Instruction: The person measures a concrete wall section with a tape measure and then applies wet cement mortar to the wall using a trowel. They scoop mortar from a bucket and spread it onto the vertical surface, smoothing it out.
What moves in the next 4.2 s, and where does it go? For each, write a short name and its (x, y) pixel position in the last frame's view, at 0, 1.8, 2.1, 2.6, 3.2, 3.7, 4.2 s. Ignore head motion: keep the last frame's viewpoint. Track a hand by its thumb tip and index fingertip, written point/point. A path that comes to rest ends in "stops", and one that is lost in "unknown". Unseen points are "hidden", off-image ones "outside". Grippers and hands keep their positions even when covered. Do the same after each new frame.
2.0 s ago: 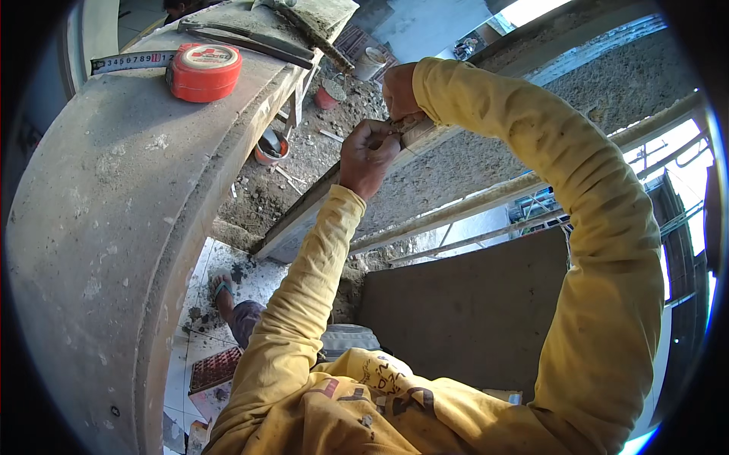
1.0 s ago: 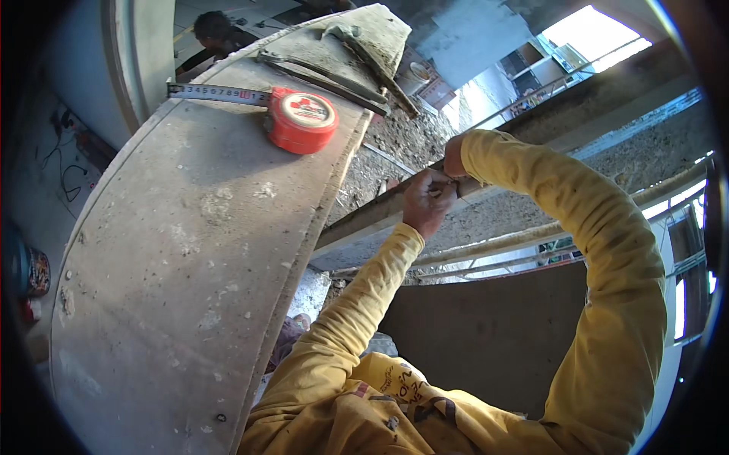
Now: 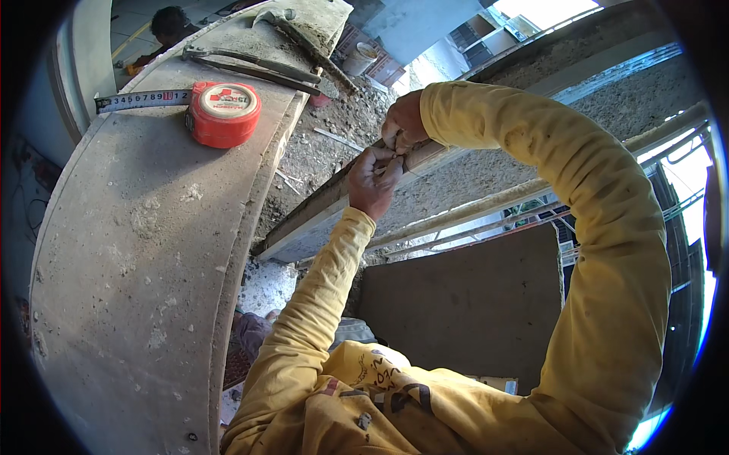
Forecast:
left hand: (397, 162)/(391, 158) (394, 163)/(392, 158) (392, 166)/(391, 163) (404, 172)/(401, 164) (402, 159)/(399, 149) (397, 148)/(387, 143) (389, 147)/(378, 145)
right hand: (402, 153)/(395, 149) (403, 157)/(408, 148) (409, 154)/(407, 147) (406, 152)/(408, 139) (408, 150)/(407, 137) (403, 145)/(405, 134) (340, 120)/(341, 109)

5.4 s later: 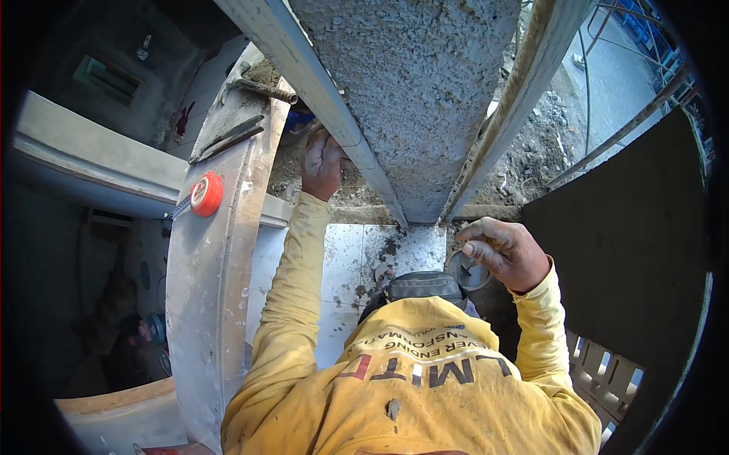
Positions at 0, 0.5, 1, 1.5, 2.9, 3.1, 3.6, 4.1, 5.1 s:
red tape measure: (206, 193) (206, 193) (206, 193) (206, 193) (206, 193) (206, 193) (206, 193) (280, 215) (365, 251)
left hand: (336, 135)/(340, 128) (327, 136)/(337, 132) (314, 151)/(321, 128) (318, 150)/(311, 132) (345, 151)/(345, 129) (347, 147)/(361, 136) (334, 155)/(355, 139) (313, 160)/(336, 160) (389, 150)/(390, 150)
right hand: (468, 250)/(466, 240) (444, 270)/(442, 257) (440, 278)/(438, 268) (448, 265)/(446, 255) (367, 153)/(370, 147) (373, 154)/(376, 147) (210, 215)/(190, 183) (283, 258)/(281, 180) (364, 260)/(376, 250)

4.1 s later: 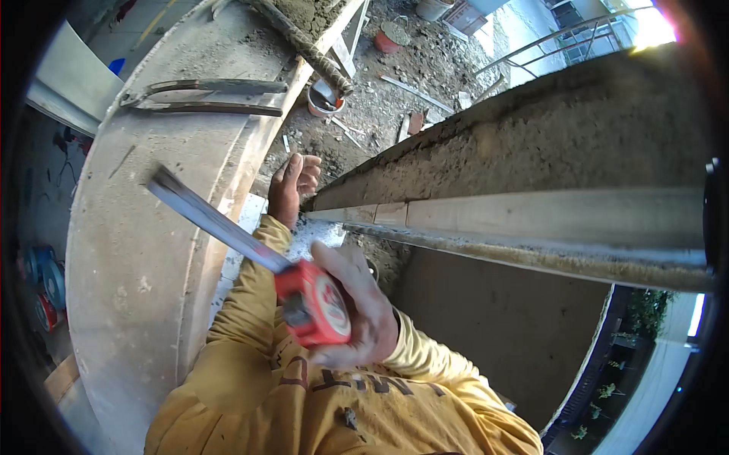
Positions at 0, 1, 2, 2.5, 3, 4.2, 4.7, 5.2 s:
red tape measure: (313, 303) (335, 292) (330, 272) (327, 270) (331, 288) (322, 270) (319, 267) (316, 265)
left hand: (294, 155)/(316, 162) (373, 174)/(370, 171) (377, 174)/(375, 181) (377, 170)/(375, 183) (386, 172)/(384, 178) (379, 171)/(383, 173) (376, 167)/(376, 178) (375, 167)/(374, 178)
right hand: (311, 358)/(319, 244) (337, 312)/(332, 286) (334, 296)/(339, 272) (333, 294)/(334, 271) (342, 298)/(341, 277) (337, 299)/(339, 269) (333, 293)/(335, 265) (334, 293)/(336, 269)

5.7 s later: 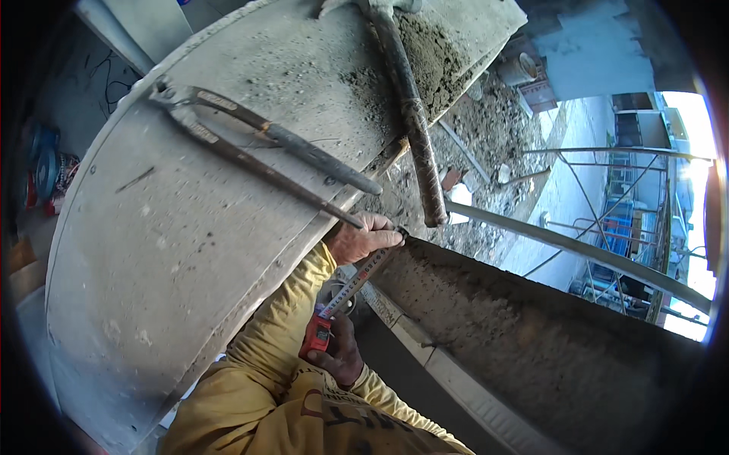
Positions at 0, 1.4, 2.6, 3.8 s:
red tape measure: (318, 337) (130, 215) (130, 215) hidden
wooden-handled trowel: hidden hidden (347, 315) (334, 296)
left hand: (398, 239)/(398, 243) (389, 302)/(395, 273) (230, 335)/(223, 321) (310, 367)/(297, 355)
right hand: (310, 354)/(327, 313) (291, 413)/(306, 400) (309, 397)/(312, 393) (335, 300)/(335, 296)

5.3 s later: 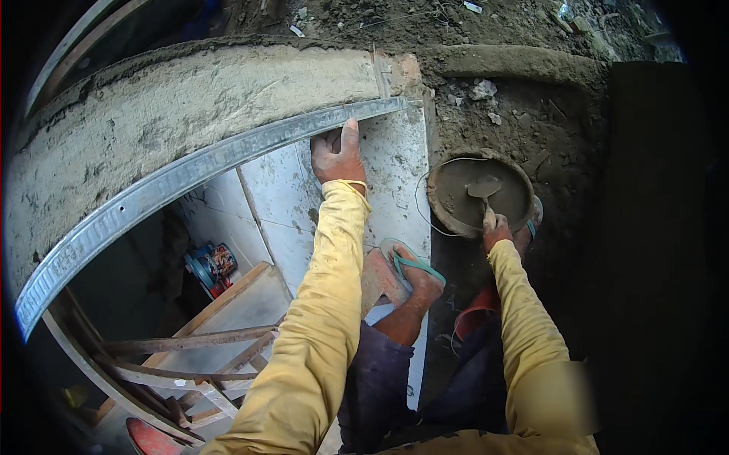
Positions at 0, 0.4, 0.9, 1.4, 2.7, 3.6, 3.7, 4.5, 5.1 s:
left hand: (350, 122)/(334, 119) (347, 123)/(337, 127) (347, 121)/(337, 125) (351, 121)/(342, 127) stops
right hand: (487, 217)/(495, 216) (486, 219)/(495, 217) (482, 231)/(497, 215) (482, 235)/(499, 217) (359, 97)/(363, 96) (364, 87)/(369, 84) (359, 84)/(366, 82) (376, 80)/(372, 73) (348, 100)/(360, 106)

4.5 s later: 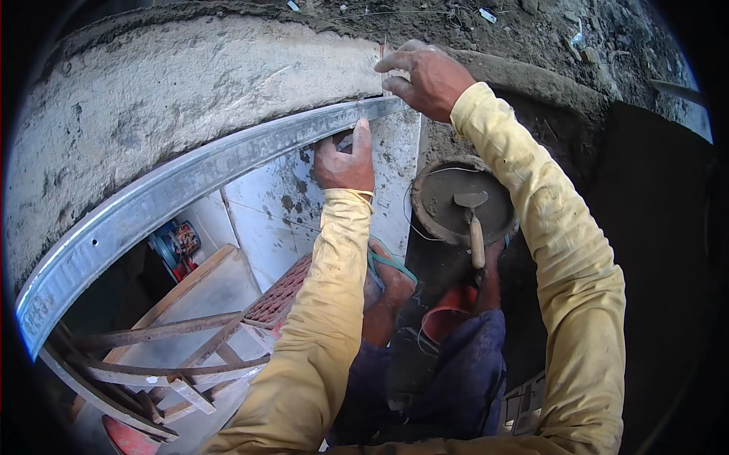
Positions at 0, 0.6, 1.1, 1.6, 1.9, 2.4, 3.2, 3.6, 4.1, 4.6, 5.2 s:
wooden-handled trowel: (474, 218) (474, 218) (474, 218) (474, 218) (474, 218) (474, 218) (474, 218) (482, 201) (467, 195) (466, 210) (445, 258)
mortar bucket with wire handle: (462, 201) (462, 201) (462, 201) (462, 201) (462, 201) (462, 201) (462, 201) (462, 201) (459, 202) (458, 200) (387, 262)
left hand: (363, 123)/(345, 125) (364, 121)/(347, 120) (367, 120)/(347, 116) (372, 119)/(357, 111) (368, 118)/(356, 111) (370, 116)/(352, 107) (381, 164)/(368, 148) (426, 235)/(423, 230) (433, 197)/(446, 198) (475, 230)/(481, 235) (372, 294)/(387, 308)
right hand: (391, 79)/(386, 70) (356, 95)/(366, 103) (371, 90)/(377, 94) (364, 88)/(367, 94) (366, 83)/(366, 92) (376, 79)/(373, 82) (472, 180)/(485, 173) (482, 227)/(496, 215) (469, 215)/(477, 204) (478, 249)/(480, 234) (475, 296)/(491, 274)

